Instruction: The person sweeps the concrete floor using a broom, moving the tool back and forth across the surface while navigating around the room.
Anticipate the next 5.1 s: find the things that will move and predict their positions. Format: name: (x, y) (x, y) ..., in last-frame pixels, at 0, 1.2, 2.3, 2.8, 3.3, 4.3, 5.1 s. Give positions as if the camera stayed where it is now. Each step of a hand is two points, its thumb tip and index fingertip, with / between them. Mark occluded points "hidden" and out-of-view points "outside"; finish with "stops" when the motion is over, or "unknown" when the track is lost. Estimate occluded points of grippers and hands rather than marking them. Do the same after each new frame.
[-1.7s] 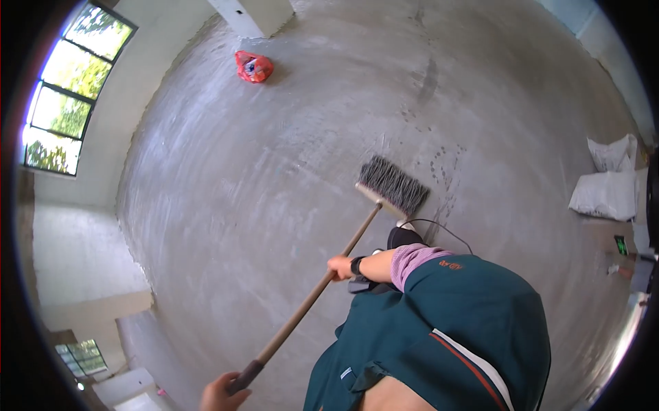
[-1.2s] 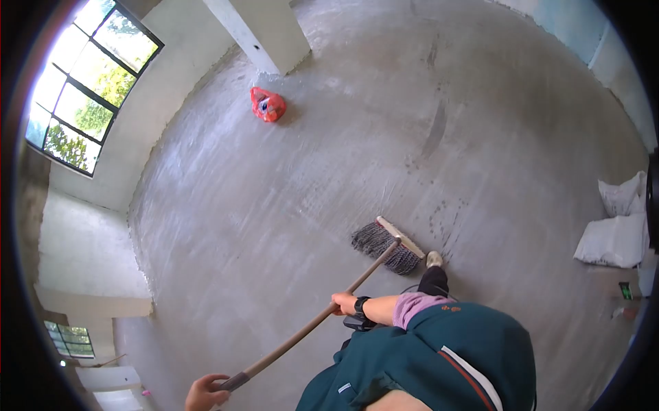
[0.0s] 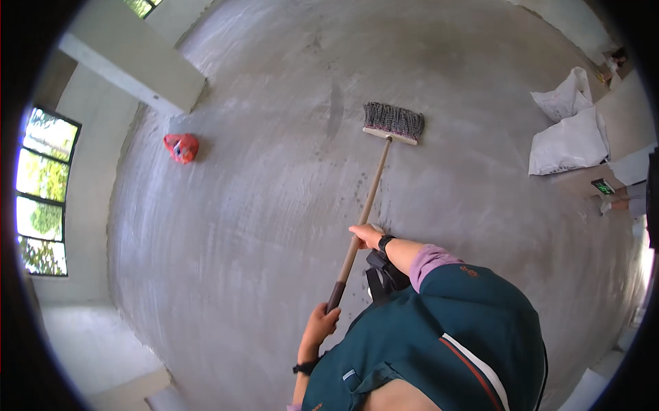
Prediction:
wooden-handled mop with gray strings: (370, 199) (437, 164) (431, 260) (399, 325) (475, 187) (517, 184) (508, 159)
left hand: (339, 310)/(336, 313) (420, 316)/(403, 301) outside outside (489, 326)/(474, 325) (517, 293)/(510, 298) unknown
right hand: (350, 229)/(352, 233) (413, 192)/(414, 196) (403, 270)/(405, 272) (372, 349)/(369, 347) (445, 219)/(444, 218) (487, 202)/(486, 205) unknown

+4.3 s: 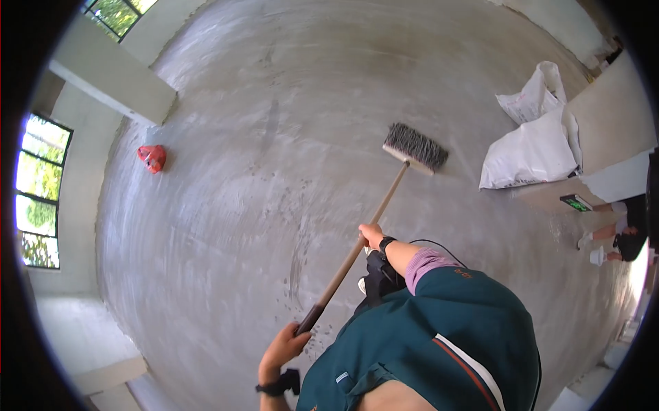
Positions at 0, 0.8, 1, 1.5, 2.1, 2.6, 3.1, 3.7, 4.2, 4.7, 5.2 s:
wooden-handled mop with gray strings: (379, 213) (392, 179) (395, 170) (416, 80) (416, 133) (404, 213) (404, 124) (421, 71) (411, 60) (419, 32) (426, 28)

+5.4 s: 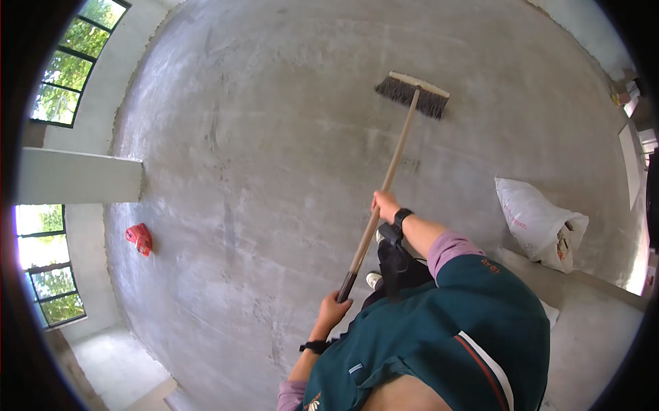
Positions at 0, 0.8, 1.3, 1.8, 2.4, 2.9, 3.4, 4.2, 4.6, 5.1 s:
wooden-handled mop with gray strings: (390, 175) (363, 258) (358, 258) (417, 145) (394, 143) (360, 159) (410, 95) (409, 61) (346, 96) (379, 73)
left hand: (350, 301)/(344, 299) (317, 390)/(311, 387) (306, 397)/(301, 394) (382, 236)/(371, 236) (345, 240)/(337, 244) (243, 301)/(237, 298) (325, 173)/(312, 177) (365, 92)/(358, 103) (227, 182)/(222, 191) (318, 145)/(312, 153)
right hand: (375, 195)/(375, 199) (349, 268)/(352, 268) (347, 272)/(347, 271) (419, 135)/(419, 136) (378, 163)/(380, 167) (338, 194)/(339, 197) (395, 140)/(394, 133) (391, 87)/(391, 87) (330, 130)/(331, 134) (372, 117)/(370, 116)

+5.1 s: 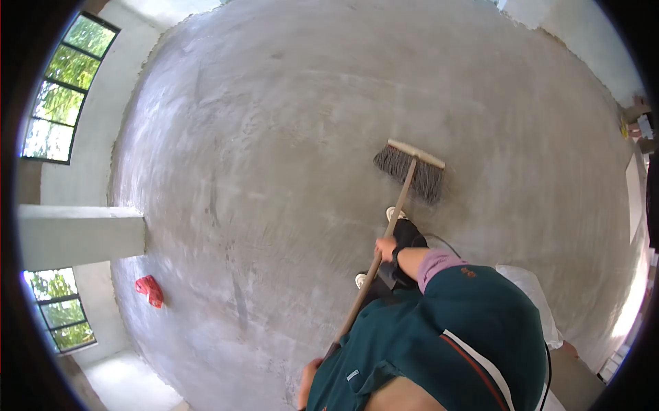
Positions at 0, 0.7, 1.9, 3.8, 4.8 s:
wooden-handled mop with gray strings: (392, 223) (429, 135) (461, 141) (531, 118) (534, 80)
left hand: (331, 365)/(326, 361) (424, 231)/(418, 236) (437, 271)/(419, 270) (520, 142)/(510, 135) (552, 78)/(538, 69)
right hand: (380, 256)/(378, 253) (412, 156)/(411, 162) (434, 170)/(432, 171) (502, 141)/(501, 142) (505, 113)/(504, 111)

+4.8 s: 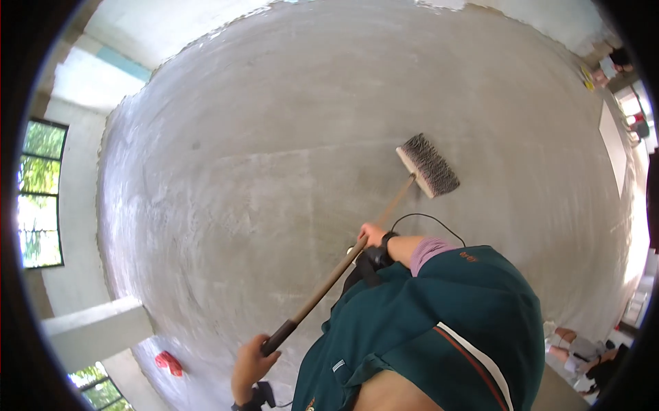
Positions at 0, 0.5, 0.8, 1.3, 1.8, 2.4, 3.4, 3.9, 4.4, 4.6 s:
wooden-handled mop with gray strings: (380, 218) (342, 226) (398, 141) (408, 117) (358, 187) (329, 202) (337, 126) (307, 255) (309, 157) (300, 121)
left hand: (279, 354)/(268, 343) (260, 353)/(256, 348) (339, 240)/(330, 234) (370, 181)/(360, 178) (290, 321)/(280, 312) (281, 346)/(272, 339) (298, 231)/(290, 228) outside/(296, 405) (325, 283)/(316, 282) (313, 222)/(305, 225)
right hand: (361, 242)/(361, 239) (332, 250)/(332, 249) (396, 172)/(395, 166) (398, 132)/(398, 134) (356, 218)/(353, 219) (326, 226)/(323, 228) (336, 146)/(339, 151) (314, 280)/(314, 280) (329, 186)/(325, 188) (316, 144)/(317, 147)

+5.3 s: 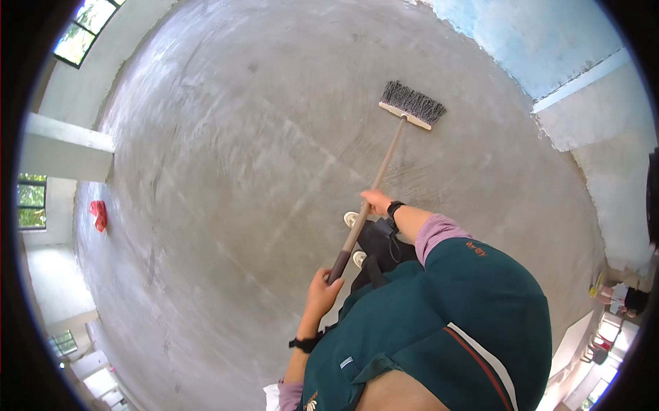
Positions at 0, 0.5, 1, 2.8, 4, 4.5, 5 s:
wooden-handled mop with gray strings: (378, 179) (357, 239) (424, 158) (486, 193) (463, 238) (504, 237) (561, 243)
left hand: (340, 282)/(332, 274) (303, 410)/(293, 399) (344, 286)/(329, 273) (441, 284)/(430, 266) (358, 307)/(357, 302) (454, 256)/(457, 249) (539, 247)/(539, 243)
right hand: (362, 194)/(363, 196) (336, 256)/(337, 256) (395, 182)/(394, 182) (440, 209)/(439, 206) (421, 245)/(417, 242) (467, 237)/(469, 233) (535, 238)/(534, 237)

